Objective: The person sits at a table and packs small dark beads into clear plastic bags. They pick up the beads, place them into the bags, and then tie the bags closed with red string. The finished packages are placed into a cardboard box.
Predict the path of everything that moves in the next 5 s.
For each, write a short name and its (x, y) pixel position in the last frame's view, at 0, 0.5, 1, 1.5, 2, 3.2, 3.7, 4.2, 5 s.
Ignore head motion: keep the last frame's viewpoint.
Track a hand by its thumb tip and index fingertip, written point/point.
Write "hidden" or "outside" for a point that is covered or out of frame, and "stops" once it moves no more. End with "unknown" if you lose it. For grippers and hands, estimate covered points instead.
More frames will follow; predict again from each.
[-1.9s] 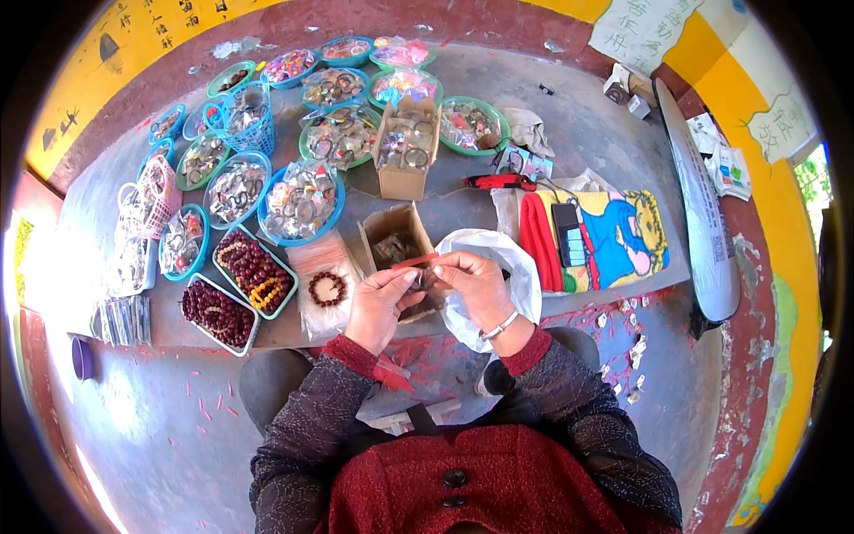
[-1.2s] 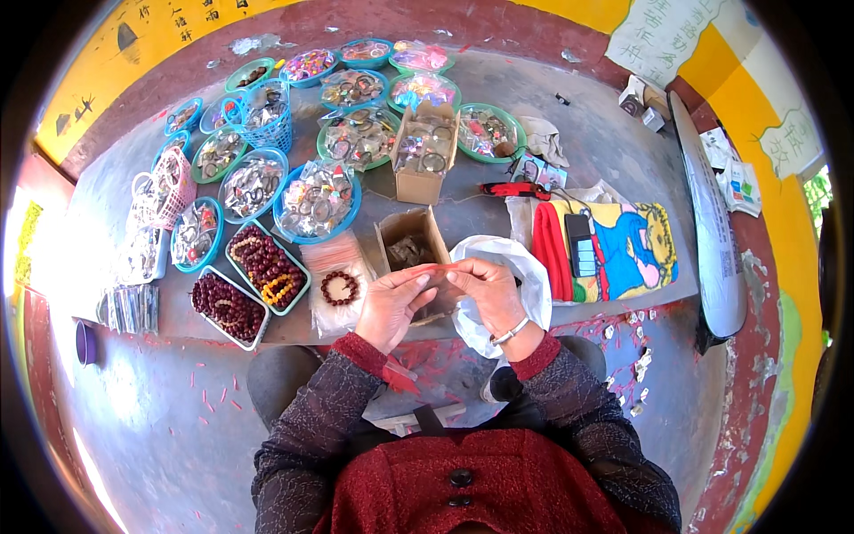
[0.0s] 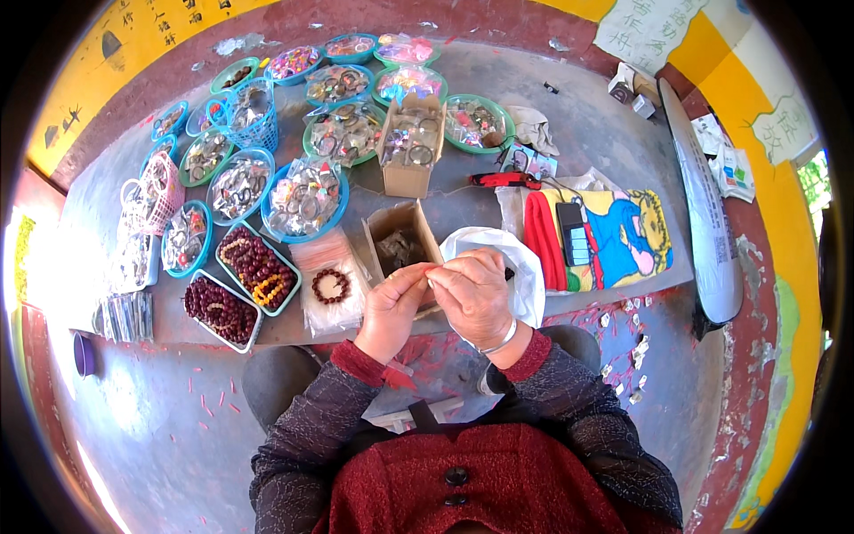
clear plastic packet with dark trinket: hidden hidden hidden (427, 288) (373, 267) (403, 279) (435, 305) stops
left hand: (422, 284)/(432, 272) (421, 295)/(432, 278) (423, 298)/(431, 279) (422, 286)/(433, 277) (328, 244)/(343, 237) (381, 274)/(394, 266) (410, 292)/(419, 282) (420, 295)/(426, 287) (410, 288)/(423, 284)
right hand: (440, 285)/(438, 273) (440, 294)/(436, 281) (437, 291)/(434, 284) (480, 277)/(479, 276) (664, 353)/(666, 351) (418, 287)/(412, 261) (443, 288)/(441, 286) (441, 284)/(437, 281) (444, 286)/(432, 280)

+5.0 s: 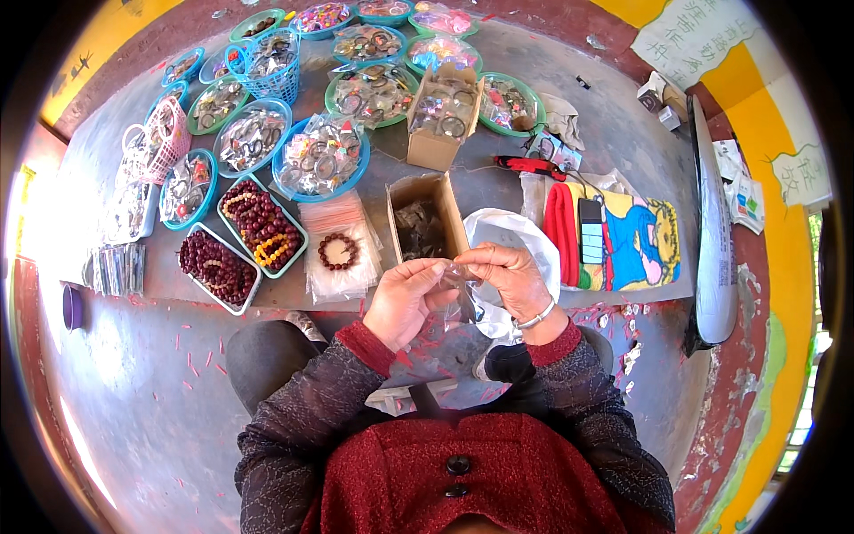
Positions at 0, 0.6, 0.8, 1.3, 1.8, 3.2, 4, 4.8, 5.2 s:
open cardboard box of dark packets: (426, 224) (426, 224) (426, 224) (426, 224) (426, 224) (427, 238) (421, 248) (421, 253) (425, 256)
clear plastic packet with dark trinket: (458, 292) (453, 294) (453, 294) (449, 286) (451, 285) (428, 259) (410, 253) hidden hidden
left hand: (434, 266)/(448, 264) (435, 266)/(450, 263) (431, 264)/(449, 261) (432, 262)/(443, 262) (442, 270)/(454, 268) (398, 267)/(389, 274) (391, 281)/(384, 283) stops
right hand: (471, 269)/(459, 260) (471, 270)/(460, 264) (472, 273)/(463, 270) (477, 267)/(461, 257) (465, 276)/(471, 273) (444, 239)/(448, 241) (417, 278)/(414, 267) (413, 230)/(413, 224) (448, 224)/(448, 221)

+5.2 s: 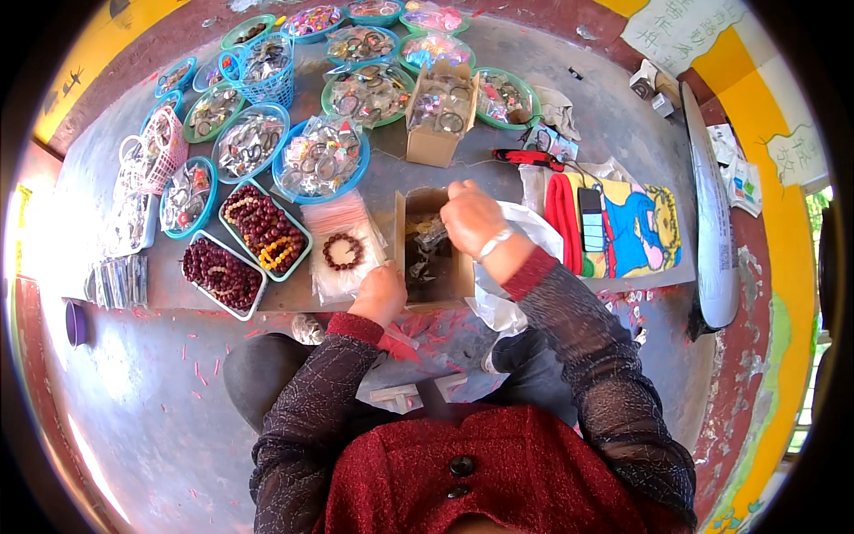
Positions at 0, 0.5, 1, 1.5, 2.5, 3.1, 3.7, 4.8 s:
small clear plastic bag: (431, 236) (448, 225) (441, 237) (438, 239) (439, 242) (441, 257) (449, 262) (450, 271)
left hand: (399, 273)/(394, 274) (417, 243)/(415, 234) (414, 239)/(415, 234) (408, 236)/(415, 239) (436, 254)/(441, 241) (428, 245)/(439, 236) (442, 259)/(444, 242) (443, 255)/(446, 251)
right hand: (452, 218)/(451, 215) (477, 235)/(474, 237) (470, 228)/(460, 237) (467, 229)/(464, 234) (472, 238)/(465, 219) (467, 241)/(461, 231) (459, 248)/(460, 241) (479, 239)/(480, 242)

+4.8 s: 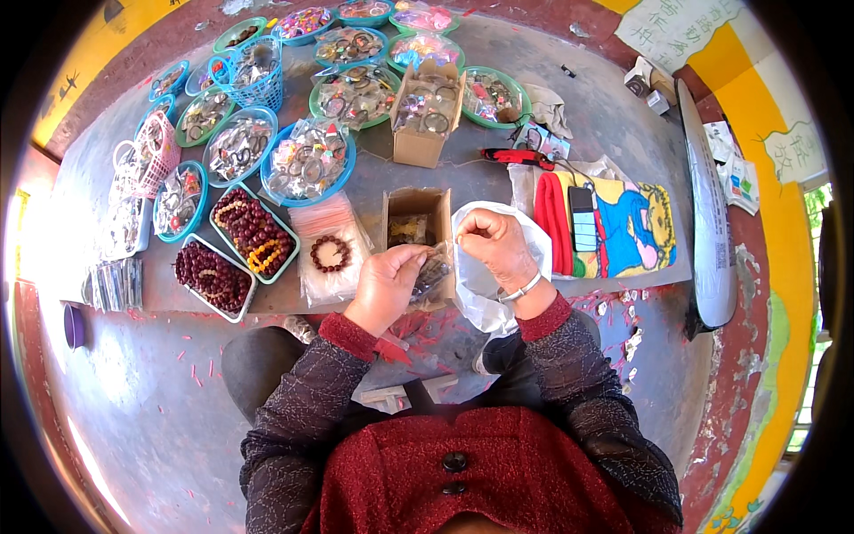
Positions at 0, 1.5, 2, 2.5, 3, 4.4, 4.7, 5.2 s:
small clear plastic bag: (431, 274) (414, 271) (415, 270) (413, 263) (425, 271) (408, 276) (398, 243) (387, 232)
flat black trinket with metal end: hidden hidden hidden hidden hidden (453, 244) (458, 213) hidden
left hand: (424, 258)/(428, 253) (415, 258)/(419, 254) (414, 254)/(418, 247) (410, 256)/(417, 249) (428, 267)/(428, 245) (408, 266)/(412, 245) (382, 246)/(387, 231) (370, 239)/(376, 226)
right hand: (461, 240)/(462, 244) (460, 235)/(465, 226) (437, 249)/(447, 244) (473, 226)/(473, 216) (449, 257)/(449, 252) (483, 236)/(482, 231) (481, 214)/(479, 212) (509, 220)/(506, 220)

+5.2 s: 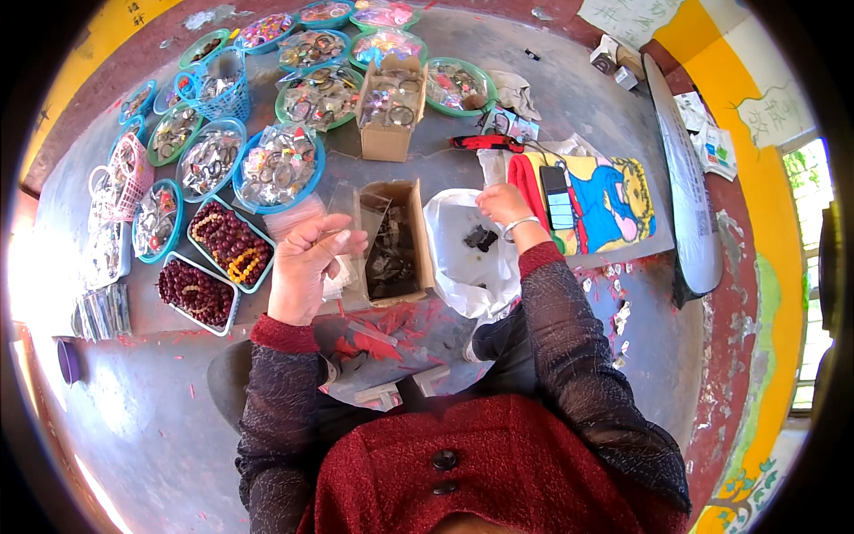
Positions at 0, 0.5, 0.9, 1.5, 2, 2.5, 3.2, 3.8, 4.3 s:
small clear plastic bag: (358, 227) (356, 229) (357, 222) (354, 222) (389, 234) (394, 231) (394, 247) (382, 256) (388, 251)
dark beaded trinket: (480, 239) (465, 239) (468, 223) (435, 205) (459, 191) (442, 214) (425, 236) (427, 216) (419, 210)
left hand: (341, 235)/(347, 222) (343, 236)/(349, 224) (340, 232)/(348, 221) (333, 223)/(340, 211) (375, 241)/(383, 230) (377, 244)/(371, 215) (386, 253)/(388, 242) (375, 248)/(379, 240) (378, 247)/(382, 240)
right hand: (482, 205)/(479, 206) (471, 238)/(471, 226) (471, 232)/(473, 218) (431, 221)/(427, 180) (429, 211)/(425, 197) (420, 232)/(418, 230) (411, 247)/(411, 242) (422, 218)/(407, 202) (427, 216)/(420, 192)

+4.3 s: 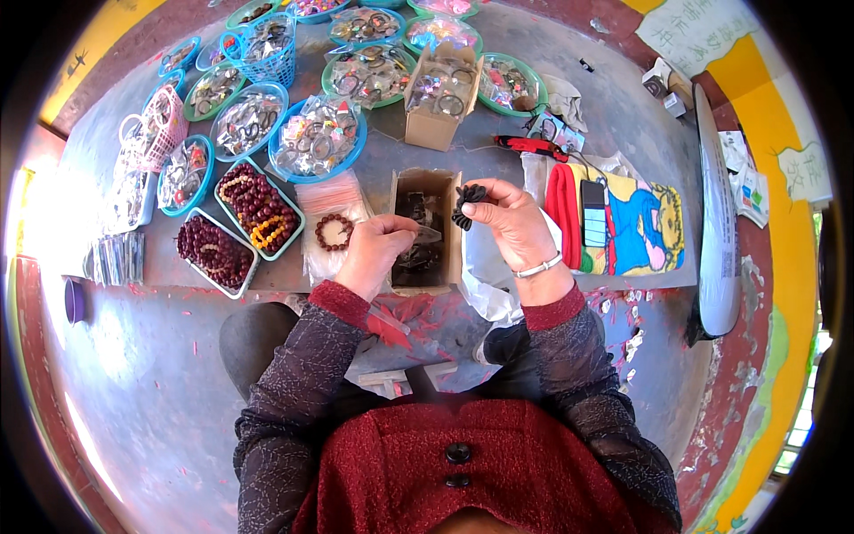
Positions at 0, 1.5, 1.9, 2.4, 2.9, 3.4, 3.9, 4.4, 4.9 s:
small clear plastic bag: (420, 240) (429, 250) (431, 251) (428, 240) (432, 252) (433, 255) (423, 250) (427, 259) (431, 231)
dark beaded trinket: (466, 206) (445, 226) (443, 232) (430, 240) (432, 252) (433, 255) (423, 253) (427, 262) (433, 239)
left hand: (411, 235)/(416, 228) (426, 231)/(433, 230) (426, 234)/(434, 234) (417, 225)/(430, 227) (427, 231)/(438, 234) (429, 233)/(438, 232) (413, 221)/(429, 221) (426, 228)/(431, 224) (433, 250)/(438, 240)
right hand: (468, 212)/(463, 186) (446, 238)/(466, 231) (445, 240)/(464, 232) (456, 246)/(449, 222) (451, 244)/(454, 236) (451, 243)/(457, 237) (443, 255)/(440, 235) (442, 261)/(435, 251) (454, 233)/(450, 206)

